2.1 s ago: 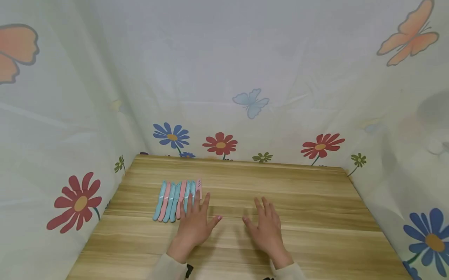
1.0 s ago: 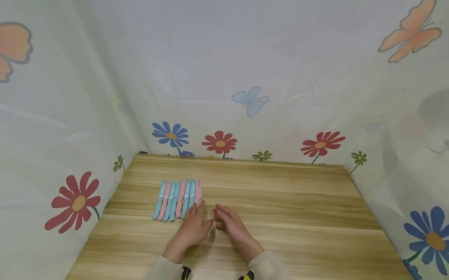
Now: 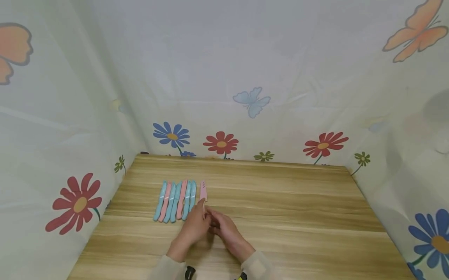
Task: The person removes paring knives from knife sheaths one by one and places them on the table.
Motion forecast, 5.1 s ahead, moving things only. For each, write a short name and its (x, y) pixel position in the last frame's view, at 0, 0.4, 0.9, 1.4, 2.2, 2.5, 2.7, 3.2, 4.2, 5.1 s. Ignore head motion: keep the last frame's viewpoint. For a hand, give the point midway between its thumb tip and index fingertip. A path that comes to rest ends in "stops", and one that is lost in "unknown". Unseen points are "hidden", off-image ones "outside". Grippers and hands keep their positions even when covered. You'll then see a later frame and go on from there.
pink-handled paring knife: (204, 204) (206, 205) (211, 209) (220, 212) (234, 221) (238, 223) stops
pink slotted knife sheath: (203, 191) (205, 193) (211, 192) (221, 193) (236, 200) (241, 201) stops
left hand: (211, 205) (207, 205) (212, 207) (223, 213) (237, 220) (240, 222) (241, 222) (242, 222) (243, 225) (243, 229)
right hand: (214, 209) (219, 211) (224, 212) (227, 216) (237, 223) (241, 225) (242, 225) (243, 225) (246, 208) (246, 207)

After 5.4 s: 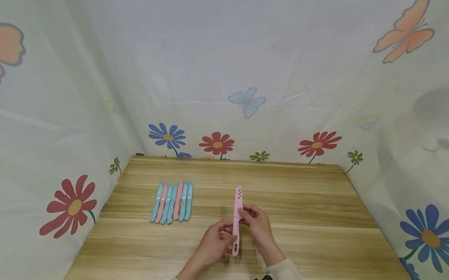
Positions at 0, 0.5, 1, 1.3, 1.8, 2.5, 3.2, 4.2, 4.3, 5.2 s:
pink slotted knife sheath: (239, 203) (239, 203) (240, 203) (240, 201) (241, 200) (242, 197) (243, 194) (244, 187) (244, 185) (252, 183)
left hand: (240, 228) (240, 228) (241, 229) (241, 229) (242, 230) (243, 232) (243, 236) (243, 236) stops
right hand: (242, 205) (242, 205) (243, 205) (244, 204) (245, 203) (246, 200) (247, 196) (248, 190) (248, 189) (255, 186)

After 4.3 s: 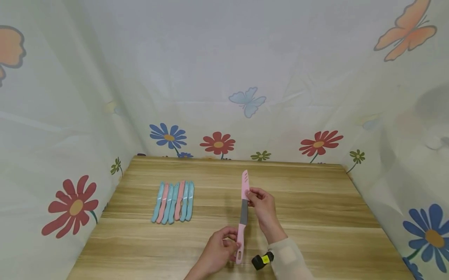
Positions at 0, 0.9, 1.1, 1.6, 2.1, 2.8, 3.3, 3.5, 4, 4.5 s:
pink-handled paring knife: (241, 228) (241, 229) (241, 228) (241, 225) (240, 223) (240, 222) (241, 217) (246, 214) (258, 205) (264, 194)
pink slotted knife sheath: (246, 185) (253, 182) (255, 186) (262, 192) (270, 196) (277, 198) (281, 195) stops
left hand: (244, 236) (244, 239) (243, 237) (244, 234) (243, 231) (243, 230) (244, 225) (248, 221) (260, 211) (267, 201)
right hand: (249, 189) (256, 186) (258, 189) (265, 196) (273, 199) (280, 200) (285, 198) stops

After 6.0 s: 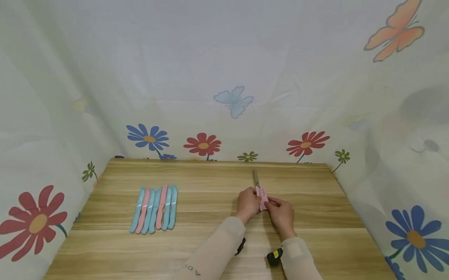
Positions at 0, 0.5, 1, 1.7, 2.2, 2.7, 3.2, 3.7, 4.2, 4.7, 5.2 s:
left hand: (262, 193) (260, 192) (261, 192) (258, 197) (252, 206) (242, 208) (220, 212) (200, 213) (189, 214) stops
right hand: (269, 198) (270, 199) (271, 198) (273, 199) (273, 205) (250, 212) (228, 213) (212, 213) (198, 214) (189, 215) (191, 217)

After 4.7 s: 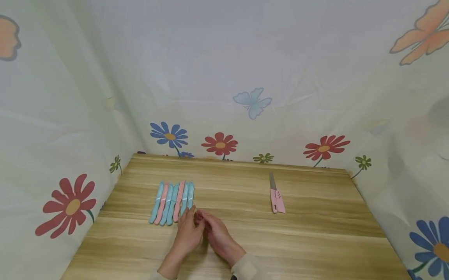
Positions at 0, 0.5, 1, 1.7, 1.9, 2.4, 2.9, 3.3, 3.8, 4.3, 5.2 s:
blue-handled paring knife: (190, 202) (194, 207) (196, 210) (206, 216) (210, 217) (222, 221) (227, 222) (232, 223) stops
light blue knife sheath: (192, 191) (194, 194) (195, 198) (206, 203) (209, 203) (221, 205) (226, 206) (231, 206) (234, 206) stops
left hand: (204, 210) (203, 208) (202, 208) (210, 215) (214, 217) (226, 224) (231, 226) (236, 225) (238, 226) stops
right hand: (205, 211) (207, 213) (209, 217) (218, 220) (221, 220) (227, 221) (231, 223) (236, 223) stops

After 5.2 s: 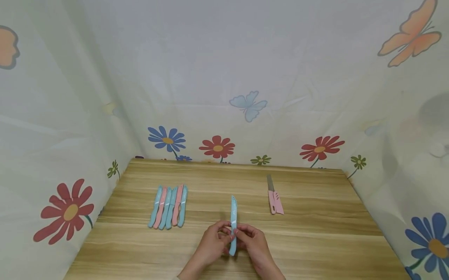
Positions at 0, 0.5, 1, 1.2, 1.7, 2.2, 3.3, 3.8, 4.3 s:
light blue knife sheath: (234, 209) (235, 212) (236, 211) (236, 211) (237, 209) (236, 206) (241, 195) (244, 197) (247, 203)
left hand: (238, 229) (239, 232) (241, 236) (241, 237) (241, 237) (240, 236) (240, 240) (238, 237) (239, 226)
right hand: (237, 226) (240, 215) (240, 214) (240, 213) (241, 211) (241, 207) (245, 196) (248, 198) (250, 204)

